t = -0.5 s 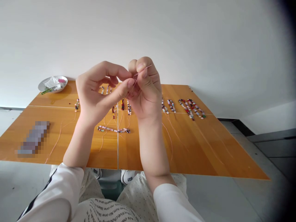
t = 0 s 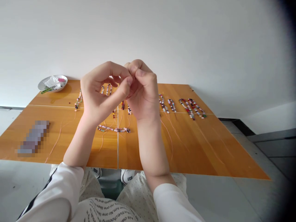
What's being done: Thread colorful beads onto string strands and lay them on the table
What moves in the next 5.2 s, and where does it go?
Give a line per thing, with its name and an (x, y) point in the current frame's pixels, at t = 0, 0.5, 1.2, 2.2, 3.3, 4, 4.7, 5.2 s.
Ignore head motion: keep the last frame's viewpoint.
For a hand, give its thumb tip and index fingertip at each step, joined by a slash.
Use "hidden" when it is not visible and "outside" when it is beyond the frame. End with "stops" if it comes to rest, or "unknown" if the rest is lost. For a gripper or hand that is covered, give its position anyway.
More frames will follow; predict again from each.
left hand: (134, 79)/(130, 85) (132, 75)/(126, 84) (123, 78)/(114, 82) (134, 75)/(127, 73) (134, 75)/(127, 77) (133, 78)/(129, 76) (132, 74)/(125, 69) (126, 73)/(126, 72)
right hand: (129, 67)/(131, 79) (128, 67)/(130, 77) (133, 67)/(136, 76) (131, 70)/(133, 81) (142, 65)/(136, 76) (137, 68)/(127, 80) (128, 73)/(131, 83) (135, 70)/(135, 81)

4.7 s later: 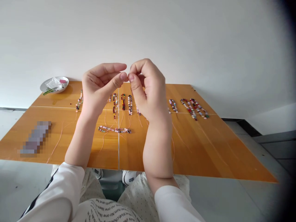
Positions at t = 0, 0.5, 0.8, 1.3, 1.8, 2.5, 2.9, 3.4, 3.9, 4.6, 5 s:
left hand: (131, 75)/(125, 69) (126, 74)/(126, 73) (133, 78)/(133, 81) (131, 79)/(126, 82) (132, 77)/(125, 85) (125, 84)/(122, 88) (125, 83)/(120, 86) (116, 81)/(115, 84) (113, 72)/(107, 76) (112, 72)/(110, 78) (126, 93)/(124, 84)
right hand: (128, 73)/(131, 83) (134, 70)/(134, 81) (132, 71)/(133, 80) (128, 69)/(130, 80) (131, 66)/(133, 79) (124, 71)/(127, 85) (130, 68)/(131, 81) (132, 64)/(132, 78) (134, 53)/(127, 78) (126, 63)/(128, 76) (140, 54)/(140, 73)

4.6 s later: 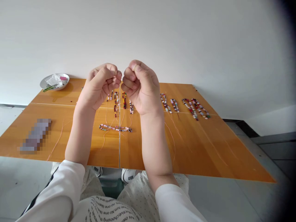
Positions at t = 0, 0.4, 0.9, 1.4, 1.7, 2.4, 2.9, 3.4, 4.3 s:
left hand: (116, 69)/(113, 75) (129, 91)/(128, 81) (131, 86)/(130, 90) (125, 68)/(125, 77) (128, 61)/(111, 89) (136, 67)/(102, 87) (135, 74)/(101, 85) (126, 78)/(100, 85) (125, 80)/(100, 85)
right hand: (132, 59)/(133, 72) (148, 50)/(146, 70) (156, 52)/(154, 67) (152, 52)/(124, 92) (143, 50)/(142, 86) (127, 68)/(148, 91) (121, 69)/(145, 90) (120, 67)/(145, 90) (121, 69)/(145, 91)

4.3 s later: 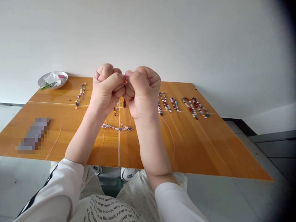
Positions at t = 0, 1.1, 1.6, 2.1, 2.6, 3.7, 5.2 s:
pink and purple bead strand on pink string: (117, 128) (122, 131) (121, 138) (121, 111) (133, 123) (116, 136) (121, 139)
left hand: (125, 77)/(99, 83) (69, 65)/(79, 94) (32, 55)/(39, 41) (53, 39)/(94, 12) (128, 68)/(114, 37) (128, 62)/(106, 84) (119, 61)/(104, 88)
right hand: (121, 66)/(145, 89) (160, 93)/(159, 111) (182, 73)/(181, 72) (188, 68)/(192, 71) (165, 46)/(163, 19) (131, 65)/(153, 86) (141, 65)/(165, 89)

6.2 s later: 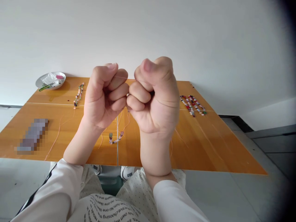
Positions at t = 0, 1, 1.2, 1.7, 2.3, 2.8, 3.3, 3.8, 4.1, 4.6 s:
pink and purple bead strand on pink string: (116, 141) (121, 135) (121, 135) (122, 137) (118, 138) (118, 138) (115, 137) (118, 137) (116, 137) (114, 136)
left hand: (119, 54)/(102, 85) (103, 45)/(106, 74) (98, 43)/(96, 77) (127, 56)/(103, 88) (109, 69)/(114, 69) (110, 66)/(115, 80) (132, 65)/(131, 84) (128, 72)/(95, 88) (120, 73)/(97, 80) (116, 58)/(92, 81)
right hand: (132, 58)/(162, 84) (142, 66)/(149, 76) (153, 59)/(165, 66) (145, 75)/(146, 98) unknown

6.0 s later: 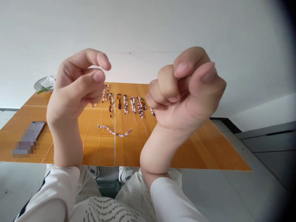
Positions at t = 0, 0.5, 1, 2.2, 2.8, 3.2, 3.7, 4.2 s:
pink and purple bead strand on pink string: (115, 134) (103, 149) (82, 176) (77, 95) (77, 90) (77, 85) (86, 95) (83, 97)

